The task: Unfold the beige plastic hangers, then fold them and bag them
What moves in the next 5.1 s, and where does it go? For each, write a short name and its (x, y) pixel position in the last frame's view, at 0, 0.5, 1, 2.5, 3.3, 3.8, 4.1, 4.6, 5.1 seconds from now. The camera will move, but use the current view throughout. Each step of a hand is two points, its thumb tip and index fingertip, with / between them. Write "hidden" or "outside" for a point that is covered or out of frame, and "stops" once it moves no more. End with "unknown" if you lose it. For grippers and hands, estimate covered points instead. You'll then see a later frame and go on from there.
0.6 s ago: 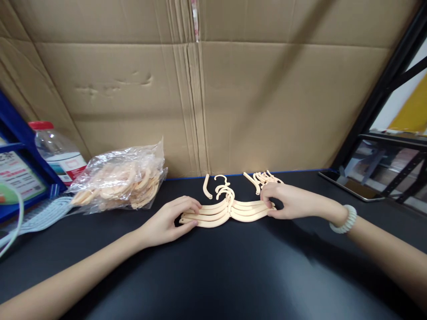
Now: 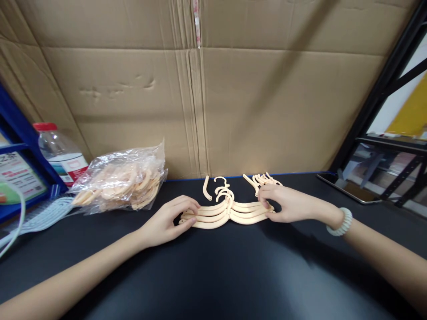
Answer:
beige hanger hook: (222, 180) (222, 180) (222, 178) (246, 200) (244, 201) (245, 203) (246, 205) (232, 210) (217, 209)
beige curved hanger arm: (206, 190) (206, 190) (203, 191) (213, 218) (212, 220) (210, 222) (210, 221) (206, 222) (200, 220)
left hand: (196, 217)/(200, 216) (204, 188)/(202, 185) (208, 184)/(205, 179) (211, 224)/(213, 224) (214, 224)/(217, 225) (217, 222)/(214, 222) (216, 216)/(212, 216) (234, 239)/(226, 233) (231, 233)/(229, 232)
right hand: (272, 212)/(270, 210) (236, 184)/(239, 187) (222, 183)/(225, 182) (240, 223)/(239, 225) (237, 224)/(242, 227) (237, 226)/(243, 227) (237, 227)/(243, 228) (239, 220)/(243, 221) (258, 191)/(254, 195)

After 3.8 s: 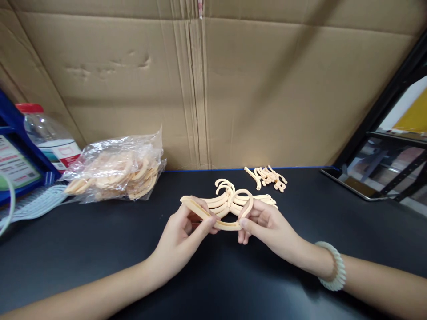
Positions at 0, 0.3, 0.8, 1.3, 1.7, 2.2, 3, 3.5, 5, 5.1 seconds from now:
beige hanger hook: (248, 198) (249, 201) (233, 205) (216, 203) (217, 201) (229, 195) (213, 222) (216, 225) (210, 187) (232, 177)
beige curved hanger arm: (208, 219) (208, 218) (203, 218) (197, 215) (199, 214) (195, 213) (194, 222) (196, 224) (192, 205) (196, 203)
beige curved hanger arm: (254, 176) (254, 176) (254, 176) (252, 174) (252, 172) (239, 180) (248, 205) (247, 210) (259, 207) (259, 203)
left hand: (215, 216)/(213, 217) (215, 210)/(210, 210) (233, 235)/(225, 227) (230, 228)/(228, 227) (229, 227)/(225, 225) (229, 231)/(221, 231) (232, 239)/(226, 238) (232, 244)/(229, 243) (208, 211)/(201, 206) (199, 204)/(193, 197)
right hand: (237, 221)/(243, 222) (237, 222)/(243, 224) (239, 215)/(243, 216) (259, 184)/(254, 188) (266, 174)/(259, 172) (256, 195)/(248, 198) (238, 225)/(234, 225) (236, 231)/(233, 229) (248, 214)/(250, 210) (254, 208)/(256, 203)

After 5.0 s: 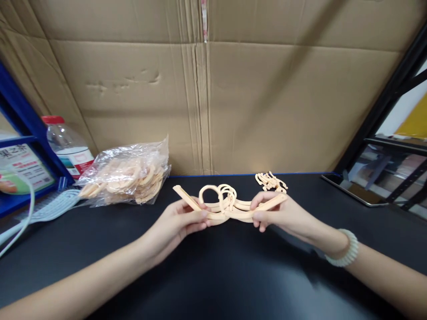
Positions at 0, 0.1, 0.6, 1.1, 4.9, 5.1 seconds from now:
beige plastic hanger: (230, 215) (230, 215) (230, 215) (232, 211) (227, 192) (227, 192)
beige plastic hanger: (231, 207) (231, 207) (231, 207) (232, 206) (226, 187) (226, 187)
beige plastic hanger: (230, 202) (230, 202) (230, 202) (231, 201) (226, 184) (226, 184)
beige hanger hook: (215, 190) (234, 181) (238, 197) (242, 191) (234, 183) (234, 183)
beige curved hanger arm: (198, 207) (202, 205) (208, 225) (210, 225) (210, 202) (210, 202)
beige curved hanger arm: (260, 209) (260, 206) (258, 226) (259, 221) (249, 201) (249, 201)
left hand: (213, 214)/(206, 209) (205, 207)/(199, 200) (197, 220)/(193, 217) (197, 225)/(194, 231) (200, 215)/(211, 205) (200, 212)/(210, 204)
right hand: (250, 217)/(252, 213) (256, 211)/(257, 207) (275, 221)/(275, 218) (273, 220)/(274, 220) (301, 169)/(290, 163) (291, 177)/(284, 175)

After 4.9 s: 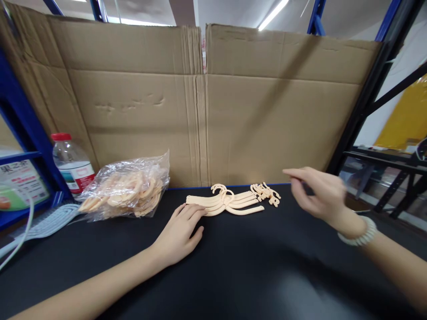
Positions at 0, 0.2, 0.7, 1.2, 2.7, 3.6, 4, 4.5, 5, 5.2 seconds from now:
beige hanger hook: (231, 194) (231, 194) (231, 194) (231, 194) (224, 193) (220, 198) (220, 202) (222, 182) (219, 183) (222, 189)
beige notched hanger end piece: hidden hidden (275, 193) (278, 194) (274, 191) (267, 199) (268, 199) (272, 198) stops
left hand: (200, 226)/(211, 216) (200, 224)/(209, 215) (200, 223)/(208, 215) (199, 221)/(207, 216) (201, 216)/(208, 219) (198, 218)/(204, 220) (199, 218)/(205, 220) (202, 217)/(208, 219) (201, 222)/(206, 222) (198, 225)/(203, 226)
right hand: (290, 181)/(280, 176) (283, 188)/(277, 186) (277, 193)/(275, 193) (283, 195)/(281, 197) (267, 202)/(266, 201) (261, 211)/(264, 214) (260, 210)/(265, 214) (260, 209)/(267, 211) (260, 207)/(265, 209) (263, 209)/(266, 205)

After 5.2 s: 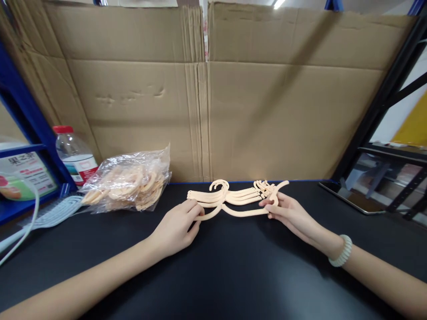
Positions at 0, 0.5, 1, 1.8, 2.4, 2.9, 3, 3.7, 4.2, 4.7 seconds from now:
beige hanger hook: (222, 184) (226, 204) (224, 209) stops
beige curved hanger arm: (205, 217) (204, 231) (203, 232) (203, 232) (207, 229) (202, 228) stops
beige curved hanger arm: (244, 213) (247, 228) stops
beige notched hanger end piece: (276, 193) (281, 216) (274, 216) stops
beige notched hanger end piece: hidden hidden hidden hidden hidden hidden hidden hidden (271, 190) (285, 173)
left hand: (197, 220)/(202, 222) (194, 227)/(195, 234) (199, 212)/(207, 208) (201, 222)/(206, 219) (202, 230)/(209, 231) (194, 211)/(200, 205) (194, 209)/(200, 199) (193, 207)/(200, 199) (192, 205)/(195, 204) (188, 200)/(185, 203)
right hand: (265, 206)/(269, 203) (284, 210)/(286, 210) (267, 201)/(258, 200) (247, 217)/(244, 213) (255, 227)/(256, 229) (279, 188)/(277, 192) (284, 187)/(282, 189) (275, 190)/(269, 187) (273, 189)/(267, 190) (296, 166)/(296, 168)

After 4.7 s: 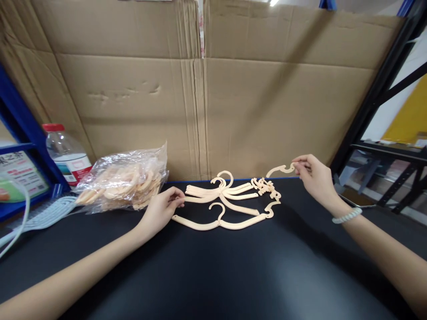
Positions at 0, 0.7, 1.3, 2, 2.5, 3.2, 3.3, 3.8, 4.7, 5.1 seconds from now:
beige plastic hanger: (222, 196) (223, 189) (223, 189) (223, 189) (223, 190) (221, 189) (218, 190) (218, 209) (221, 220) (222, 220)
beige notched hanger end piece: (270, 210) (270, 210) (270, 210) (270, 210) (270, 210) (270, 210) (270, 210) (270, 210) (270, 210) (276, 217)
beige notched hanger end piece: (282, 169) (262, 176) (271, 174) (265, 185) (265, 184) (271, 181) (270, 182) (274, 185) (271, 209) (271, 212)
left hand: (186, 198)/(184, 201) (189, 204)/(181, 206) (189, 202)/(180, 205) (188, 203)/(180, 205) (188, 203)/(180, 207) (191, 205)/(189, 206) (194, 210)/(194, 207) (185, 214)/(187, 220) (190, 224)/(191, 233) (189, 228)/(196, 226)
right hand: (293, 162)/(292, 165) (270, 182)/(269, 181) (264, 188)/(266, 189) (261, 194)/(267, 198) (257, 194)/(263, 197) (258, 192)/(264, 194) (257, 191)/(260, 194) (274, 189)/(273, 191) (276, 211)/(277, 211) (274, 236)/(263, 216)

